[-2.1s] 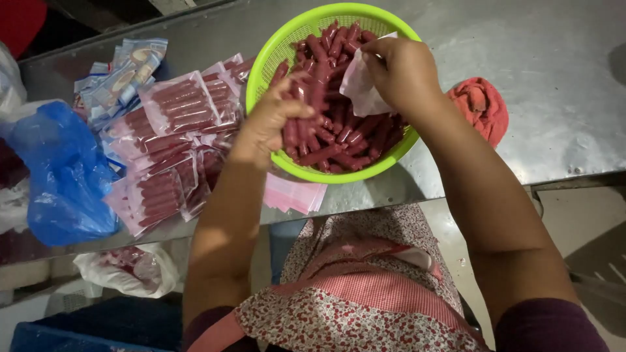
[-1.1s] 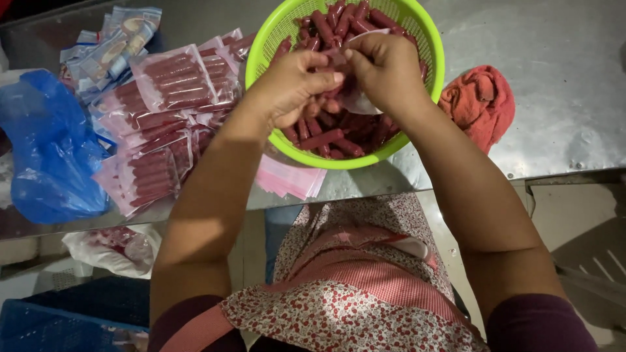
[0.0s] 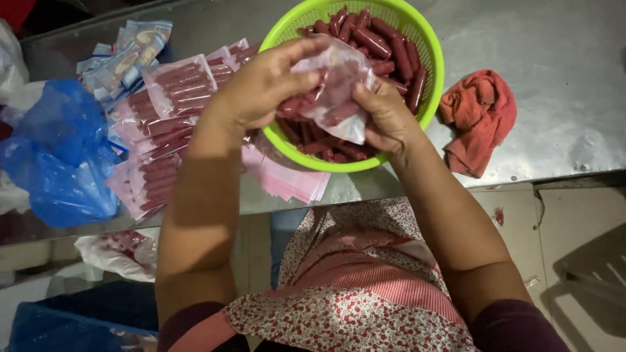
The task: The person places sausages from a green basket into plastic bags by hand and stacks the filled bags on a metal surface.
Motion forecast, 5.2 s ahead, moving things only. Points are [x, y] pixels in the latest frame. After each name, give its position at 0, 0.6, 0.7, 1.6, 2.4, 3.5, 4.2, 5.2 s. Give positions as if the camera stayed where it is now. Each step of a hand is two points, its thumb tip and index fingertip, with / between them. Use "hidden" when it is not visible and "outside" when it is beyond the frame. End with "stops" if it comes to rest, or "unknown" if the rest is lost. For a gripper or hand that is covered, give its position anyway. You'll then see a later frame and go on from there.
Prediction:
pink and clear plastic bag: [335, 88] [324, 106] [321, 109] [337, 94] [324, 107] [210, 43] [231, 62] [231, 62]
handful of red sausages: [321, 98] [324, 108] [322, 114] [335, 102] [326, 111] [211, 43] [235, 62] [235, 62]
left hand: [320, 78]/[327, 41] [301, 89]/[307, 77] [302, 90]/[304, 83] [302, 76]/[307, 66] [318, 82]/[295, 64] [156, 27]/[150, 7] [260, 137]/[256, 134] [246, 192]/[256, 183]
right hand: [353, 87]/[337, 82] [347, 101]/[325, 74] [351, 96]/[316, 76] [350, 85]/[346, 67] [349, 90]/[343, 69] [346, 97]/[342, 84] [343, 103]/[335, 86] [303, 142]/[267, 175]

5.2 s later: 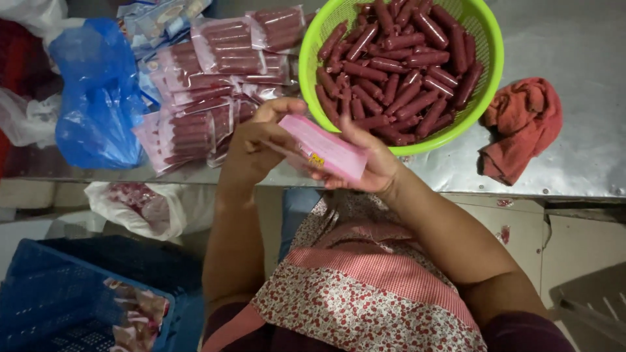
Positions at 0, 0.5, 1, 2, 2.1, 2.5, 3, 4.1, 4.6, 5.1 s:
pink and clear plastic bag: [321, 150] [327, 138] [356, 147] [582, 92] [569, 109] [566, 130] [591, 123] [402, 51] [393, 58] [405, 61]
handful of red sausages: hidden hidden hidden hidden hidden [408, 21] hidden [386, 92] [369, 95] [374, 96]
left hand: [290, 152]/[297, 147] [268, 92]/[268, 78] [376, 150]/[354, 121] [388, 68]/[440, 49] [392, 65]/[426, 46] [400, 53]/outside [423, 58]/[451, 35] [402, 97]/[406, 84] [385, 101]/[379, 83] [378, 111]/[400, 78]
right hand: [348, 115]/[304, 144] [346, 122]/[353, 135] [353, 115]/[359, 127] [613, 102]/outside [598, 121]/[617, 105] [593, 136]/[609, 129] [625, 134]/outside [408, 51]/[406, 40] [405, 46]/[398, 37] [412, 45]/[406, 38]

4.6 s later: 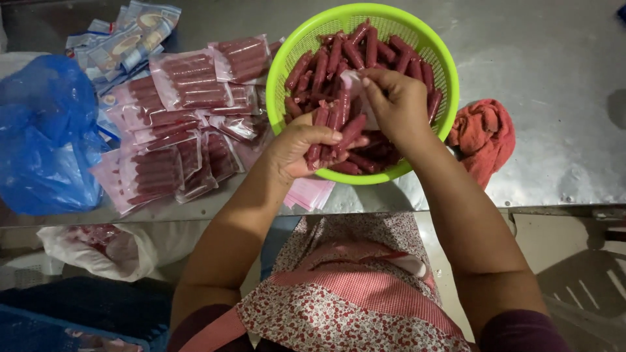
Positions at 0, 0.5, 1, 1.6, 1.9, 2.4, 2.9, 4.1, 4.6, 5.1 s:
pink and clear plastic bag: [354, 90] [366, 92] [359, 99] [356, 103] [349, 115] [353, 104] [349, 101] [353, 117] [364, 111] [324, 103]
handful of red sausages: [333, 132] [340, 128] [336, 111] [351, 104] [350, 106] [350, 109] [353, 99] [353, 120] [361, 113] [321, 105]
left hand: [348, 138]/[341, 119] [343, 144]/[362, 109] [349, 124]/[354, 104] [347, 108]/[346, 94] [346, 122]/[348, 122] [350, 108]/[377, 76] [326, 100]/[344, 66] [328, 80]/[333, 71] [362, 77]/[342, 69] [283, 54]/[293, 51]
right hand: [363, 78]/[357, 70] [370, 78]/[365, 71] [361, 87]/[352, 84] [357, 81]/[348, 84] [337, 106]/[330, 103] [373, 132]/[346, 99] [361, 118]/[355, 94] [372, 101]/[366, 99] [389, 91]/[376, 96] [422, 88]/[366, 84]

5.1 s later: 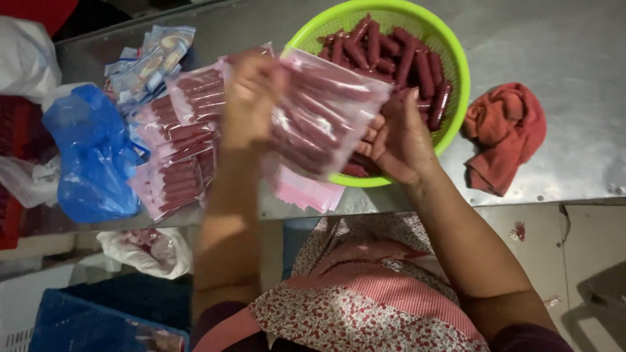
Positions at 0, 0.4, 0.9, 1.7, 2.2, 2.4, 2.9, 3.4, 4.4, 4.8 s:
green plastic basket: [375, 93] [375, 93] [375, 93] [368, 92] [443, 109] stops
pink and clear plastic bag: [321, 112] [194, 49] [227, 80] stops
handful of red sausages: [318, 114] [196, 52] [228, 78] stops
stack of empty pink bags: [307, 190] [307, 190] [307, 190] [307, 190] [307, 190] [307, 190] [312, 168] [305, 161] [310, 159] [328, 177]
left hand: [271, 71]/[280, 68] [146, 22]/[147, 24] [195, 81]/[196, 80] [279, 162]/[276, 157] [284, 153]/[282, 156] [274, 149]/[275, 150] [303, 160]/[283, 144] [299, 166]/[273, 152] [325, 174]/[299, 153] [327, 178]/[310, 153]
right hand: [416, 91]/[363, 89] [386, 103]/[368, 97] [377, 108]/[366, 100] [356, 183]/[356, 171] [443, 216]/[448, 188] [455, 205]/[461, 182] [328, 238]/[313, 230] [304, 223]/[299, 206] [350, 213]/[332, 201] [355, 213]/[342, 197]

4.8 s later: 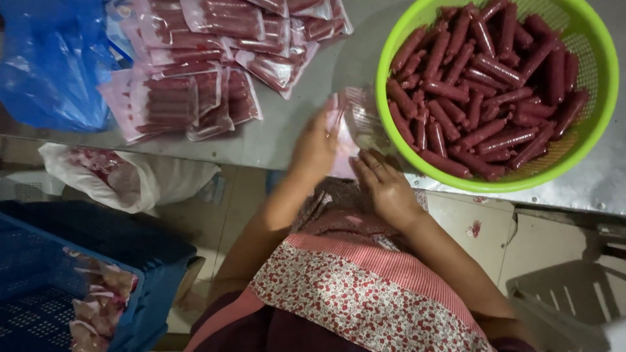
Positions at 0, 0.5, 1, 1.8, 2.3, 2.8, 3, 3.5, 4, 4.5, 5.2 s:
pink and clear plastic bag: hidden [351, 155] [360, 168] outside outside outside outside [504, 85] [502, 94] [561, 48] [541, 83]
handful of red sausages: hidden hidden hidden hidden hidden hidden [486, 115] [502, 49] [531, 30] [561, 49] [520, 60]
stack of empty pink bags: [347, 132] [401, 166] stops
left hand: [347, 133]/[336, 101] [311, 146]/[308, 125] [357, 154]/[361, 97] [582, 89]/[585, 47] [520, 149]/[534, 120] [487, 124]/[509, 118] [494, 106]/[515, 84] [499, 55]/[531, 15] [560, 10]/[548, 2] [569, 56]/[568, 37] [507, 70]/[522, 43]
right hand: [361, 177]/[354, 157] [352, 165]/[355, 166] [378, 170]/[383, 164] outside outside outside outside [529, 55]/[527, 37] [511, 49]/[502, 52] [555, 37]/[555, 51] [561, 46]/[547, 52]

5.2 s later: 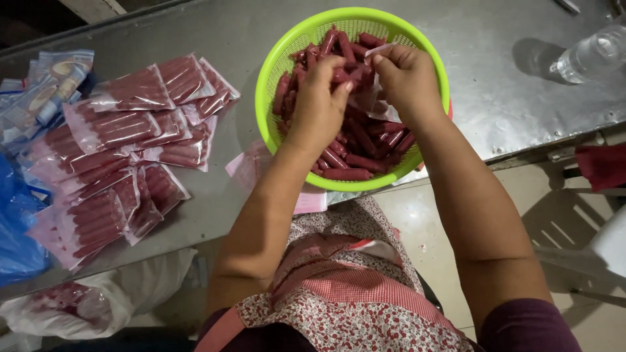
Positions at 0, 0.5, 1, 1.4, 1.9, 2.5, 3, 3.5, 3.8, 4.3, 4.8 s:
pink and clear plastic bag: [377, 86] [381, 52] [396, 87] [390, 89] [380, 96] [352, 96] [342, 92] [338, 94] [340, 98] [342, 106] [338, 101]
handful of red sausages: [352, 76] [367, 75] [390, 90] [384, 98] [370, 108] [352, 111] [343, 117] [334, 110] [338, 110] [337, 118] [335, 121]
left hand: [348, 86]/[346, 64] [344, 103]/[356, 95] [322, 138]/[336, 137] [341, 112]/[335, 117] [339, 98]/[337, 75] [339, 100]/[349, 83] [336, 133]/[323, 110] [330, 131]/[331, 93] [331, 122]/[326, 97] [336, 140]/[336, 107] [320, 114]/[308, 101]
right hand: [374, 56]/[366, 64] [370, 65]/[366, 62] [418, 52]/[411, 52] [411, 66]/[404, 64] [388, 69]/[384, 65] [402, 55]/[399, 36] [359, 85]/[352, 94] [350, 110]/[348, 87] [352, 98]/[348, 85] [344, 116]/[348, 89] [352, 115]/[349, 99]

